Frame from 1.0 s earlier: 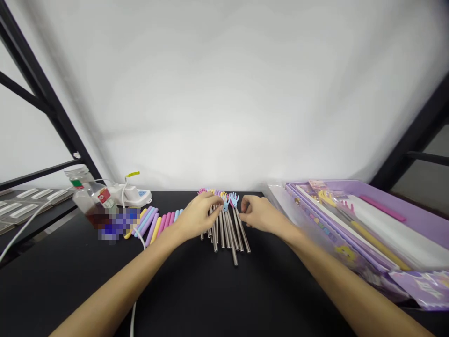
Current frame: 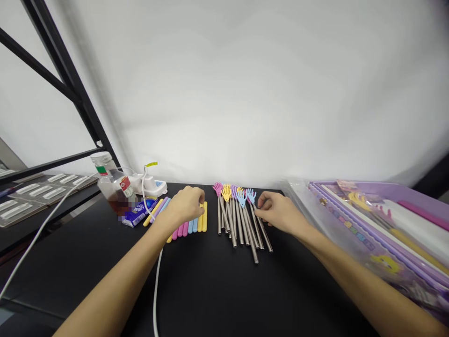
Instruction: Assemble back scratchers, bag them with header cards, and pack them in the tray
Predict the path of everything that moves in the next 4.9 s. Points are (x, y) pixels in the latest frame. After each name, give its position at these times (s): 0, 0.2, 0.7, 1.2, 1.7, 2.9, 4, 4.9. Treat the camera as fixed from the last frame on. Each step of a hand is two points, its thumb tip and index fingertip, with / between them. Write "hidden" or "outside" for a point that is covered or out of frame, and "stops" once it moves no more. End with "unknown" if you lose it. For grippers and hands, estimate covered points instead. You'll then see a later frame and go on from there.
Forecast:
yellow handle grip: (205, 217) (208, 217) (215, 217) (213, 207) (226, 198) (234, 203) (236, 194) (214, 193)
telescopic metal rod with yellow claw: (229, 215) (229, 215) (229, 215) (229, 212) (252, 193) (290, 192) (274, 192) (272, 191)
left hand: (197, 209)/(202, 206) (201, 212)/(205, 209) (211, 211)/(209, 210) (215, 215)/(213, 206) (233, 194)/(230, 180) (246, 201)/(249, 199) (237, 195)/(240, 192) (243, 199)/(245, 194)
right hand: (258, 212)/(260, 209) (255, 213)/(255, 210) (232, 212)/(235, 206) (227, 216)/(227, 208) (253, 191)/(249, 178) (304, 170)/(292, 189) (289, 188)/(291, 190) (286, 191)/(288, 191)

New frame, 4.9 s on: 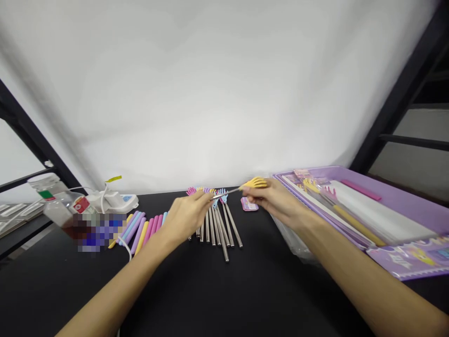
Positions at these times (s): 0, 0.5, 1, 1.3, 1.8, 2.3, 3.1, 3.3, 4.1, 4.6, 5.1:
yellow handle grip: (180, 200) (169, 201) (137, 190) (143, 189) (154, 188) hidden hidden hidden (152, 186) (154, 191) (155, 195)
telescopic metal rod with yellow claw: (237, 189) (236, 186) (256, 176) (252, 175) (239, 172) (229, 193) (241, 173) (248, 176) (240, 171) (223, 189) (232, 178)
left hand: (209, 201)/(213, 196) (198, 197)/(203, 191) (158, 187)/(162, 186) (153, 187)/(155, 185) (179, 185)/(185, 182) (216, 200)/(214, 178) (166, 184)/(168, 185) (153, 187)/(155, 187) (180, 183)/(184, 182) (216, 196)/(217, 212) (183, 189)/(186, 189)
right hand: (244, 188)/(247, 188) (249, 178)/(252, 179) (333, 160)/(328, 159) (333, 162)/(329, 159) (276, 159)/(275, 162) (224, 190)/(227, 190) (306, 153)/(297, 158) (335, 160)/(325, 161) (283, 153)/(280, 161) (218, 185)/(216, 192) (262, 157)/(260, 166)

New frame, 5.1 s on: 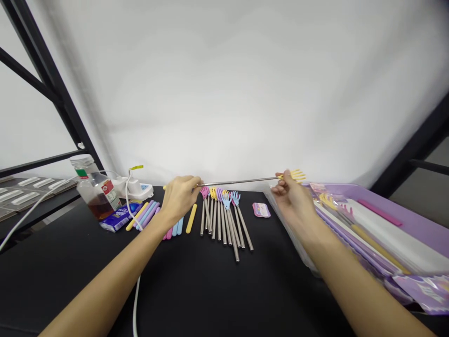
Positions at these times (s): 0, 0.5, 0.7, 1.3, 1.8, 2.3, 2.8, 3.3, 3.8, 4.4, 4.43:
yellow handle grip: (174, 187) hidden hidden hidden hidden hidden hidden hidden (232, 223) (271, 203) (272, 205)
telescopic metal rod with yellow claw: (250, 181) (265, 179) (269, 179) (263, 176) (250, 189) (247, 194) (246, 202) (244, 194) (228, 184) (234, 193) (237, 199)
clear plastic bag: hidden hidden hidden hidden hidden hidden hidden (290, 209) (232, 194) (228, 205) (228, 207)
left hand: (200, 185)/(203, 185) (168, 178)/(170, 178) (173, 177)/(175, 178) (208, 189)/(205, 198) (242, 199)/(240, 216) (241, 202)/(241, 199) (241, 209)/(241, 207) (243, 201)/(243, 207) (233, 189)/(239, 191) (220, 192)/(203, 172) (219, 191)/(202, 172)

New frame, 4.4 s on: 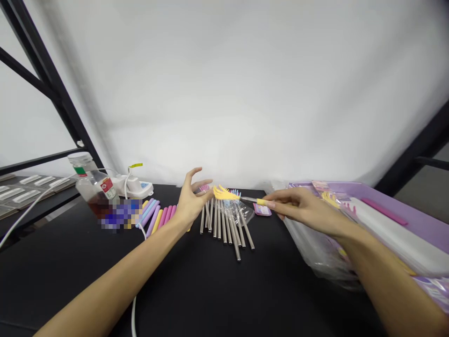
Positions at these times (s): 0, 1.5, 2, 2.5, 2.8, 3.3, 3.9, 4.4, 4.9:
yellow handle grip: (274, 204) (282, 204) (292, 207) (284, 201) (270, 204) (245, 214) (222, 204) (233, 213) (237, 228)
telescopic metal rod with yellow claw: (237, 198) (247, 201) (251, 207) (246, 200) (231, 197) (214, 195) (202, 179) (210, 183) (212, 193)
clear plastic bag: (229, 206) (204, 195) (207, 195) (206, 196) (227, 200) (210, 191) (219, 193) (220, 193) (226, 214)
left hand: (219, 190)/(202, 170) (209, 183)/(199, 180) (210, 183)/(200, 179) (212, 185)/(203, 181) (230, 193)/(221, 184) (219, 186)/(212, 181) (225, 189)/(219, 181) (242, 224)/(232, 203) (213, 180)/(209, 174)
right hand: (265, 204)/(260, 209) (271, 203)/(274, 212) (277, 207)/(276, 210) (272, 203)/(268, 202) (257, 202)/(263, 204) (257, 226)/(248, 214) (254, 242)/(245, 226) (239, 215)/(249, 207) (249, 233)/(257, 232)

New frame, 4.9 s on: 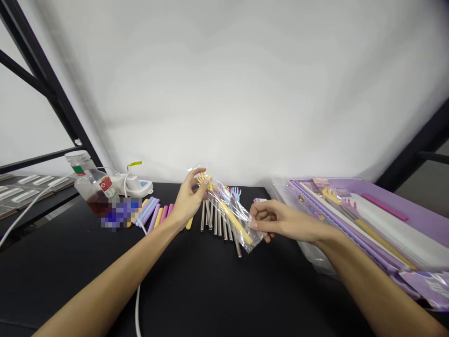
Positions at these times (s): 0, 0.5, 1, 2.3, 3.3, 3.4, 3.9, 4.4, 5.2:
yellow handle grip: (238, 226) (253, 264) (259, 292) (249, 302) (249, 303) (249, 303) (248, 302) (245, 303) (244, 301)
telescopic metal rod with yellow claw: (212, 190) (233, 213) (237, 230) (240, 247) (240, 247) (240, 246) (241, 248) (240, 249) (239, 245)
clear plastic bag: (227, 212) (254, 254) (256, 268) (250, 272) (250, 270) stops
pink-purple header card: (263, 204) (263, 204) (262, 204) (261, 182) (266, 191) (264, 189) (238, 188) stops
left hand: (212, 178)/(208, 171) (231, 192)/(225, 181) (235, 205)/(225, 177) (243, 218)/(238, 184) (241, 219)/(238, 185) (241, 219)/(238, 185) (243, 219)/(234, 181) stops
right hand: (249, 230)/(257, 229) (233, 229)/(250, 232) (255, 201)/(256, 205) (256, 191)/(254, 173) (267, 196)/(270, 198) (265, 194)/(268, 196) (250, 186)/(245, 184) stops

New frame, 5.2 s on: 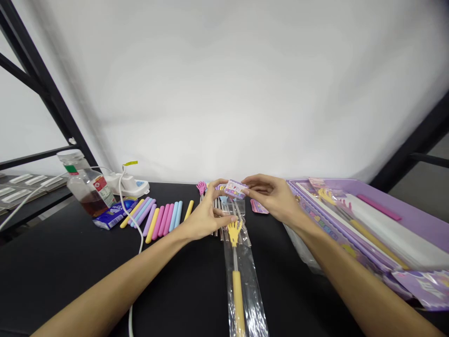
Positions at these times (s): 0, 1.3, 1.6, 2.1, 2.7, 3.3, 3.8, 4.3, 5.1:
yellow handle grip: (239, 303) (228, 302) (228, 301) (227, 300) (235, 296) (237, 296) (245, 291) (334, 212) (385, 246)
telescopic metal rod with yellow claw: (234, 246) (231, 245) (231, 243) (232, 240) (233, 236) (233, 235) (234, 228) (283, 178) (344, 199)
clear plastic bag: (242, 270) (235, 269) (235, 268) (235, 266) (240, 262) (241, 263) (246, 260) (306, 193) (364, 227)
pink-purple header card: (236, 189) (236, 195) (237, 194) (237, 192) (234, 194) (232, 194) (228, 190) (255, 158) hidden
left hand: (240, 220)/(228, 179) (240, 220)/(225, 176) (238, 216)/(225, 175) (239, 213)/(223, 176) (238, 207)/(222, 175) (236, 207)/(222, 176) (234, 199)/(221, 172) (265, 164)/(248, 148) (301, 204)/(302, 199)
right hand: (243, 189)/(241, 185) (243, 194)/(233, 189) (240, 196)/(233, 188) (240, 194)/(236, 186) (237, 196)/(238, 187) (238, 196)/(245, 194) (239, 195)/(250, 189) (300, 194)/(300, 188) (318, 190)/(318, 192)

